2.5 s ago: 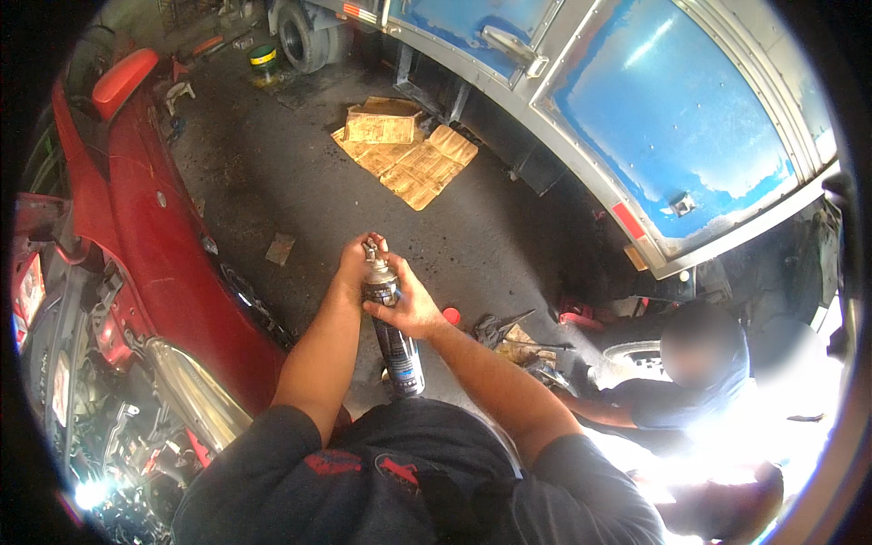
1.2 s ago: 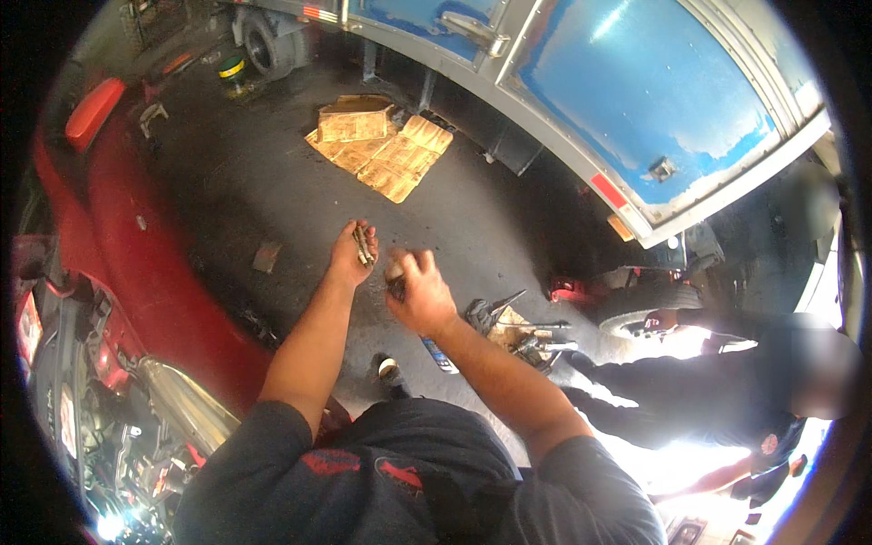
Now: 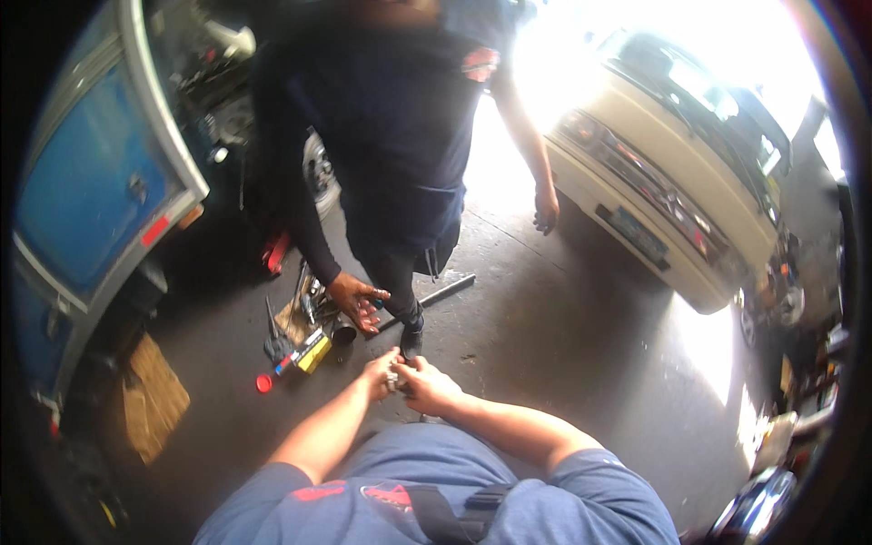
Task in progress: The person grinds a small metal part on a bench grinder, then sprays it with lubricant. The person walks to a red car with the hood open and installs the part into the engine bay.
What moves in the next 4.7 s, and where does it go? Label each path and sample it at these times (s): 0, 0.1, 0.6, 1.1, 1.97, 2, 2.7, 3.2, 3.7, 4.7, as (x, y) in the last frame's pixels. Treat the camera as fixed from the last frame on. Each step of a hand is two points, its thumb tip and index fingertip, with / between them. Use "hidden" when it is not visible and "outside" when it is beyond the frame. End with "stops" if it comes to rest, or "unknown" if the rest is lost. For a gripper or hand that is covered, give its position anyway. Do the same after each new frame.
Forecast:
dark aerosol spray can: (413, 386) (438, 387) (592, 360) (598, 271) hidden hidden hidden hidden hidden hidden
bunch of spark plugs: (395, 377) (418, 378) hidden hidden hidden hidden hidden hidden hidden hidden
left hand: (392, 349)/(400, 360) (428, 349)/(429, 362) (496, 355)/(481, 344) (466, 456)/(458, 461) (624, 307)/(616, 301) (635, 303)/(626, 296) (652, 348)/(644, 342) (760, 348)/(757, 344) (754, 412)/(754, 408) (725, 514)/(726, 514)
right hand: (413, 400)/(394, 366) (441, 400)/(433, 364) (576, 348)/(610, 308) (588, 282)/(604, 245) (663, 419)/(658, 429) (662, 422)/(656, 432) (705, 393)/(697, 396) (673, 461)/(661, 465) (751, 449)/(747, 445) (735, 498)/(725, 500)

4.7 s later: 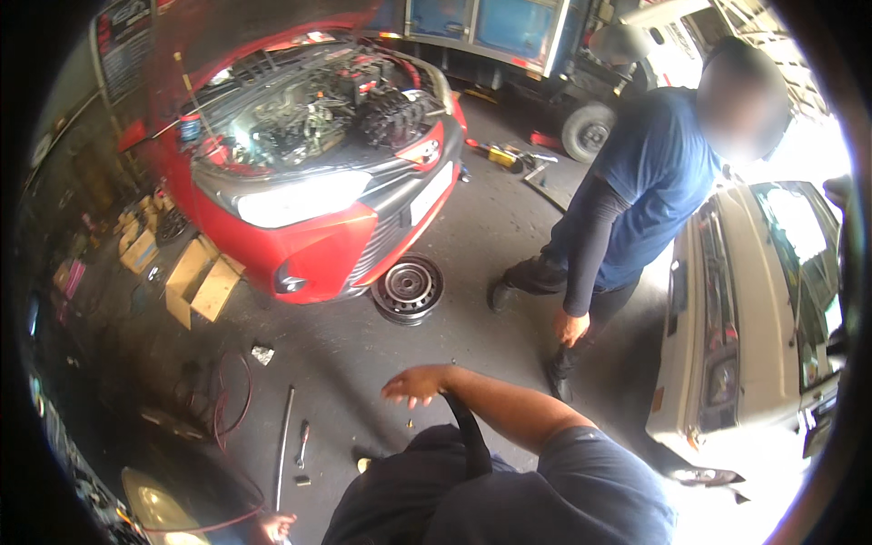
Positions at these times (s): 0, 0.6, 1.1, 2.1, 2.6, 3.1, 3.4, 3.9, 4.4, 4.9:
black and blue aerosol spray can: hidden hidden hidden hidden (439, 166) (439, 166) (439, 168) (455, 157) (504, 122) (470, 111)
left hand: (297, 516)/(296, 519) (119, 256)/(118, 266) (377, 365)/(376, 370) (504, 172)/(497, 176) (485, 157)/(487, 159) (453, 186)/(447, 191) (440, 193)/(428, 193) (462, 180)/(463, 184) (515, 136)/(519, 139) (522, 124)/(507, 137)
right hand: (386, 392)/(386, 395) (521, 425)/(528, 439) (563, 316)/(566, 324) (582, 244)/(579, 248) (543, 131)/(544, 132) (544, 161)/(547, 162) (553, 166)/(555, 166) (551, 162)/(552, 162) (513, 135)/(514, 138) (497, 129)/(497, 133)

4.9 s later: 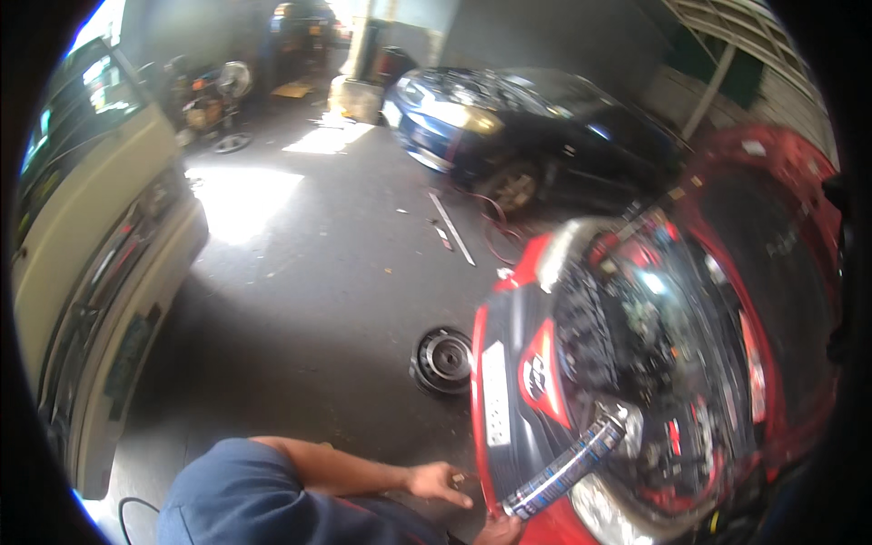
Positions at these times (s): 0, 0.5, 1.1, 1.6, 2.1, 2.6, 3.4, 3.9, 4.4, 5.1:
black and blue aerosol spray can: (565, 467) (370, 297) (290, 151) (252, 129) (201, 103) (166, 119) hidden hidden hidden hidden
bunch of spark plugs: hidden hidden hidden (216, 165) (194, 163) (145, 162) hidden hidden (215, 116) (274, 123)
left hand: (470, 505)/(476, 478) (238, 339)/(228, 348) (258, 318)/(258, 334) (217, 159)/(219, 161) (186, 161)/(192, 163) (142, 161)/(144, 161) (133, 168)/(134, 170) (147, 142)/(145, 145) (222, 112)/(222, 116) (279, 122)/(277, 127)
right hand: (500, 507)/(496, 508) (404, 332)/(397, 338) (312, 177)/(310, 187) (273, 149)/(270, 157) (211, 120)/(211, 128) (174, 132)/(173, 140) (156, 123)/(161, 129) (183, 135)/(183, 145) (204, 151)/(205, 158) (247, 149)/(245, 158)

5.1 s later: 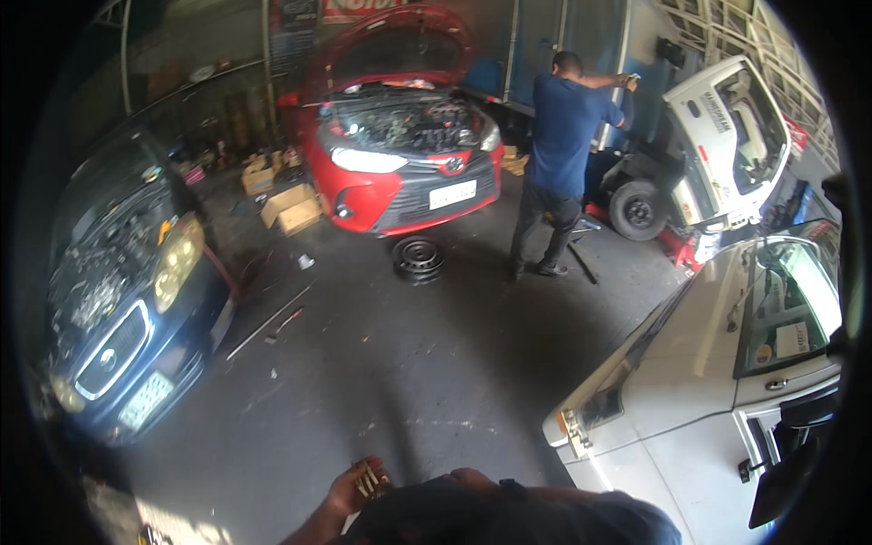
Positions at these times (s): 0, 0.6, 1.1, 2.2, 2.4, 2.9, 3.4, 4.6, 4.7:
bunch of spark plugs: (367, 481) (425, 309) (460, 240) hidden hidden hidden hidden (358, 128) (358, 128)
single spark plug: hidden hidden hidden (449, 159) (432, 150) (390, 129) (407, 107) (416, 129) (416, 130)
left hand: (360, 465)/(371, 461) (432, 297)/(436, 302) (468, 233)/(468, 241) (428, 168)/(428, 170) (405, 196)/(408, 199) (358, 190)/(358, 192) (354, 153)/(353, 154) (364, 128)/(362, 128) (363, 129)/(362, 128)
right hand: (446, 481)/(450, 483) (488, 377)/(489, 391) (469, 223)/(467, 231) (452, 158)/(449, 163) (436, 150)/(433, 152) (388, 130)/(386, 130) (411, 104)/(411, 104) (416, 129)/(416, 129) (416, 130)/(416, 131)

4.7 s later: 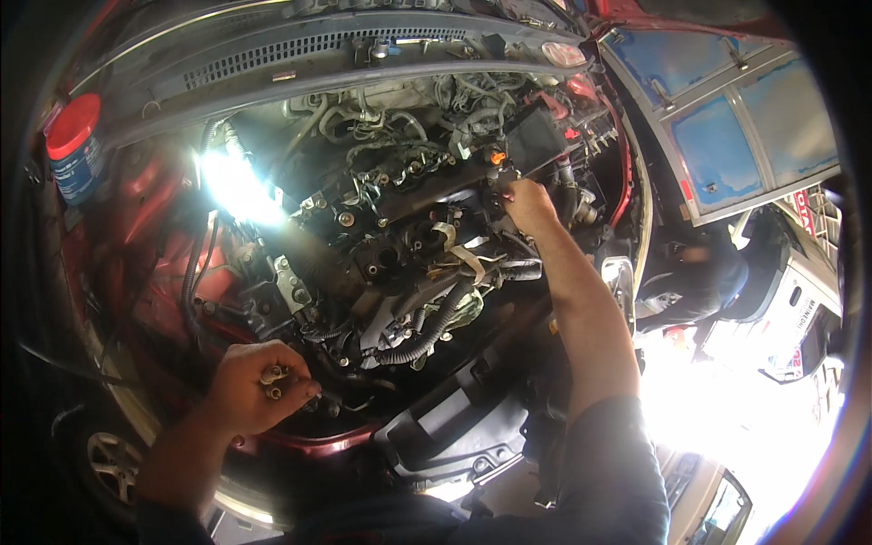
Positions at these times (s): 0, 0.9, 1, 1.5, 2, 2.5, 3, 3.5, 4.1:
bunch of spark plugs: (274, 379) (268, 372) (269, 371) (279, 372) (270, 361) (289, 350) (277, 347) (255, 341) (268, 343)
single spark plug: hidden hidden hidden hidden hidden hidden (300, 348) (310, 336) (497, 201)
left hand: (312, 387)/(297, 376) (310, 379)/(297, 370) (309, 377)/(297, 368) (314, 383)/(302, 368) (288, 340)/(293, 330) (298, 361)/(311, 304) (292, 375)/(285, 293) (279, 355)/(278, 286) (286, 355)/(287, 300)
right hand: (507, 201)/(503, 192) (507, 217)/(510, 215) (511, 222)/(513, 221) (518, 234)/(529, 231) (512, 227)/(513, 218) (368, 368)/(339, 332) (310, 359)/(296, 325) (349, 310)/(335, 289) (501, 208)/(502, 204)

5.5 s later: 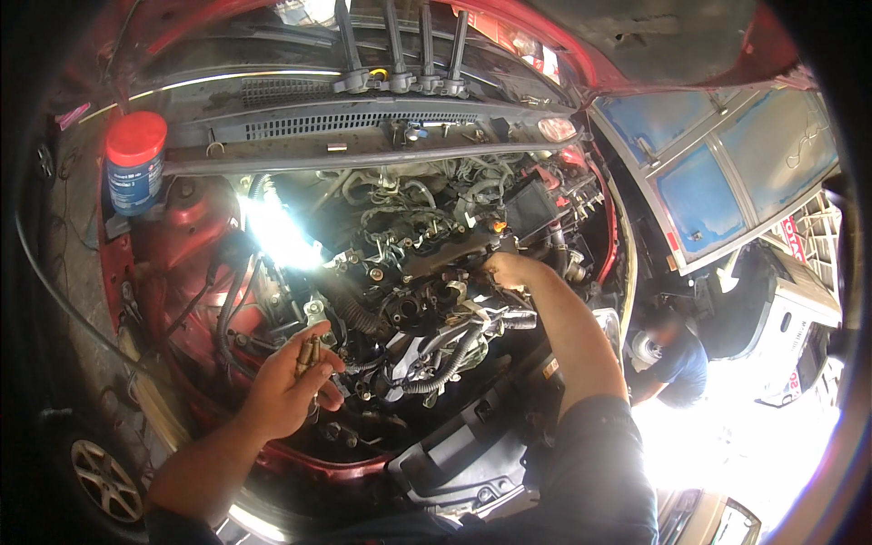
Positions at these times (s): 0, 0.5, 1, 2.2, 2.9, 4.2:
bunch of spark plugs: (308, 357) (305, 354) (299, 353) hidden (401, 318) (430, 252)
left hand: (325, 369)/(327, 328) (323, 365)/(325, 328) (319, 363)/(321, 347) (399, 382)/(397, 342) (396, 326)/(384, 320) (437, 261)/(441, 257)
right hand: (497, 279)/(481, 276) (495, 279)/(477, 273) (485, 269)/(476, 268) (470, 275)/(468, 268) (454, 300)/(466, 289) (454, 253)/(447, 251)

